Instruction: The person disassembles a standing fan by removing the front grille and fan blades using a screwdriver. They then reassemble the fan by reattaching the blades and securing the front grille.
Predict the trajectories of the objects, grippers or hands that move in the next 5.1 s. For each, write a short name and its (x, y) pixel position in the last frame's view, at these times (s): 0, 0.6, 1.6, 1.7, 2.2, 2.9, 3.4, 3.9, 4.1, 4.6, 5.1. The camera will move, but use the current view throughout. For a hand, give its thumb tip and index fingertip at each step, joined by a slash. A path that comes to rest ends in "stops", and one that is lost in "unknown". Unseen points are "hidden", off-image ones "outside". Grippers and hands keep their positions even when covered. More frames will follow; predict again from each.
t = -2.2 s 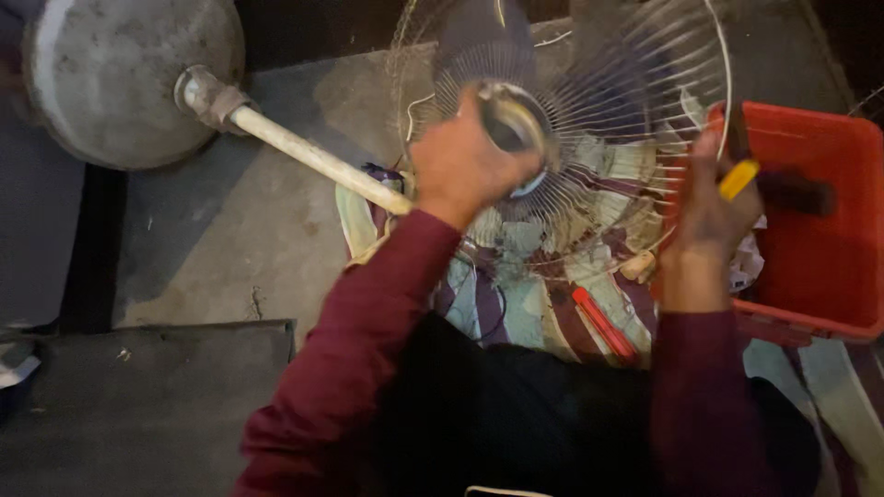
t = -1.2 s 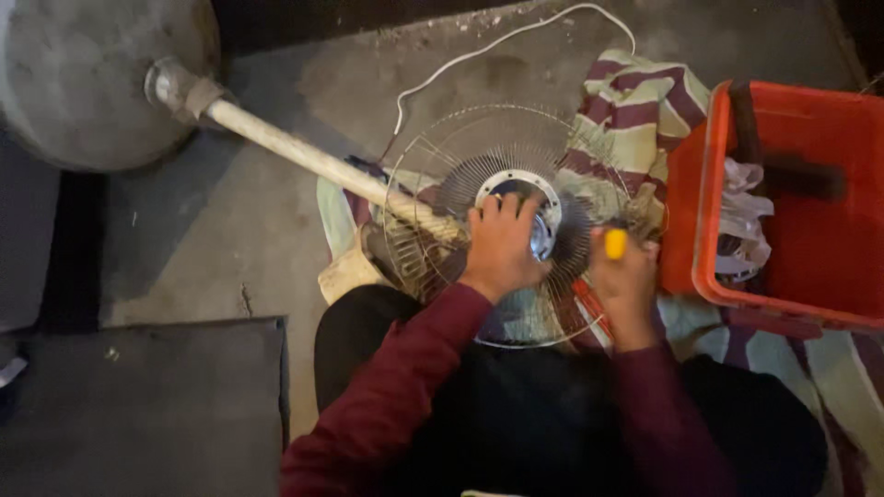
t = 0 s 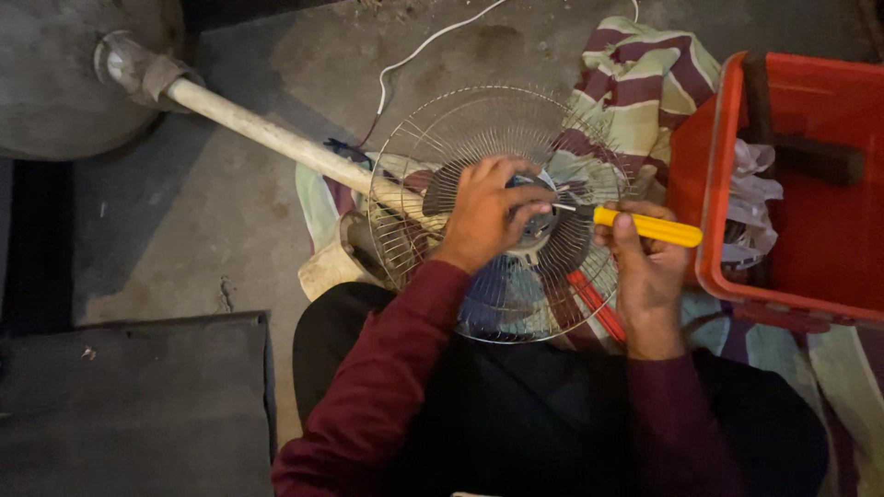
yellow-handled screwdriver: (624, 222) (633, 222) (654, 217) (655, 218) (614, 205) (579, 211) (586, 212) stops
left hand: (545, 211)/(549, 198) (545, 217)/(555, 193) (527, 182)/(524, 166) (526, 179)/(525, 165) (522, 164)/(514, 145) (512, 158)/(520, 137) (527, 171)/(536, 152) (531, 177)/(544, 166) (503, 156)/(509, 138) (499, 176)/(509, 166) (528, 196)/(536, 184)
right hand: (624, 216)/(627, 206) (647, 218)/(643, 211) (678, 208)/(662, 209) (682, 209)/(665, 210) (593, 202)/(593, 199) (555, 213)/(560, 198) (560, 213)/(566, 199) (561, 211)/(566, 199) (561, 214)/(567, 198) (557, 212)/(563, 200) (564, 209)/(568, 205)

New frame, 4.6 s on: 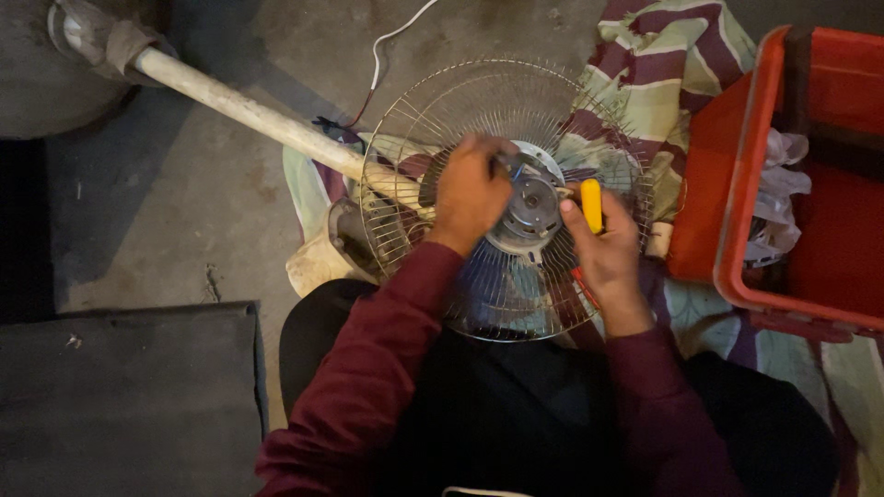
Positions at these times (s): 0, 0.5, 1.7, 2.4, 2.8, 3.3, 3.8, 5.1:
fan motor with blue blades: (530, 206) (533, 215) (539, 222) (538, 223) (539, 211) (553, 211) (559, 211) (557, 218)
yellow-handled screwdriver: (591, 204) (598, 205) (583, 214) (582, 228) (586, 215) (593, 213) (621, 208) (651, 200)
left hand: (500, 162)/(511, 151) (532, 185)/(541, 172) (551, 197)/(556, 180) (550, 190)/(558, 179) (548, 204)/(557, 157) (563, 243)/(573, 144) (571, 245)/(554, 128) (555, 236)/(572, 155)
right hand: (563, 203)/(571, 188) (572, 199)/(576, 194) (562, 207)/(566, 190) (564, 219)/(562, 203) (559, 206)/(574, 190) (577, 198)/(586, 189) (588, 200)/(595, 191) (622, 177)/(626, 176)

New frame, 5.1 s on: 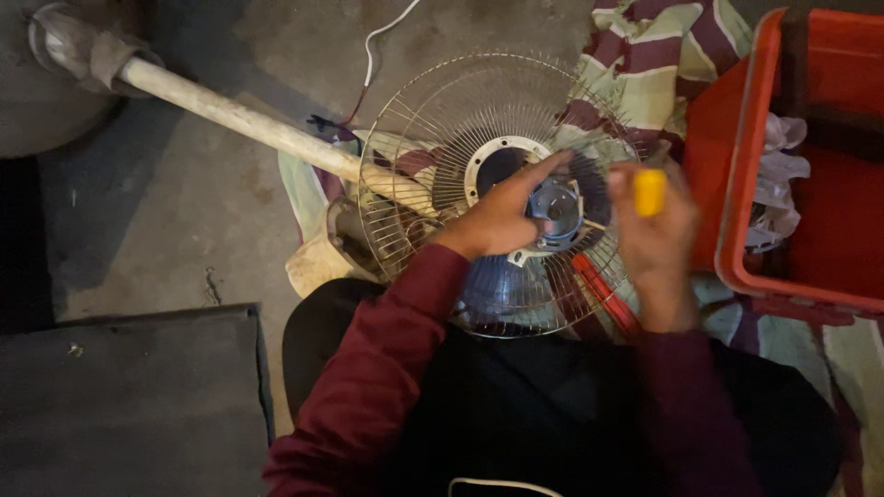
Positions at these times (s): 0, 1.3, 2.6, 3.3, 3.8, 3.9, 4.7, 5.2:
fan motor with blue blades: (554, 211) (547, 193) (547, 202) (547, 199) (549, 194) stops
yellow-handled screwdriver: (648, 192) (595, 207) (646, 209) (644, 206) (638, 203) (633, 204) (627, 205) (637, 186)
left hand: (551, 230)/(568, 147) (558, 234)/(558, 137) (540, 177)/(550, 159) (534, 166)/(546, 151) (523, 218)/(553, 148) (526, 217)/(555, 146) (530, 218)/(549, 137) (539, 228)/(561, 146)
right hand: (618, 169)/(622, 168) (588, 207)/(592, 193) (655, 186)/(634, 195) (644, 184)/(630, 189) (636, 186)/(626, 187) (628, 186)/(619, 187) (596, 202)/(609, 181) (684, 161)/(640, 176)

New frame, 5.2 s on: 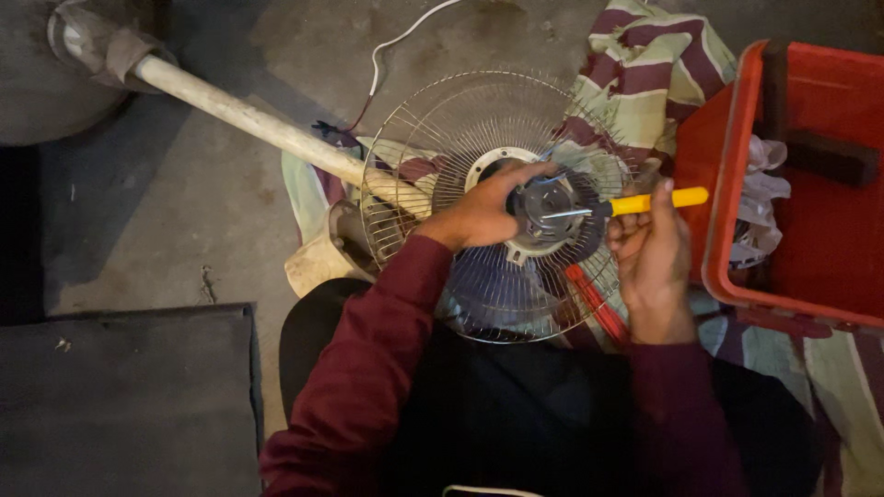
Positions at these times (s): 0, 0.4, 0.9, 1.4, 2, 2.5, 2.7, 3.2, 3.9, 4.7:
yellow-handled screwdriver: (628, 206) (668, 205) (627, 218) (621, 224) (675, 206) (674, 215) (630, 202) (633, 206) (627, 210) (646, 197)
left hand: (536, 243)/(557, 167) (528, 233)/(551, 164) (538, 246)/(548, 169) (538, 241)/(549, 173) (532, 242)/(545, 170) (548, 241)/(543, 170) (547, 246)/(542, 167) (547, 247)/(532, 150) (547, 248)/(548, 169) (548, 246)/(539, 153)
right hand: (672, 183)/(631, 197) (704, 187)/(670, 202) (609, 213)/(609, 208) (577, 224)/(591, 212) (710, 191)/(679, 199) (670, 207)/(710, 199) (641, 194)/(651, 183) (632, 201)/(646, 188) (609, 205)/(626, 193) (642, 191)/(652, 181)

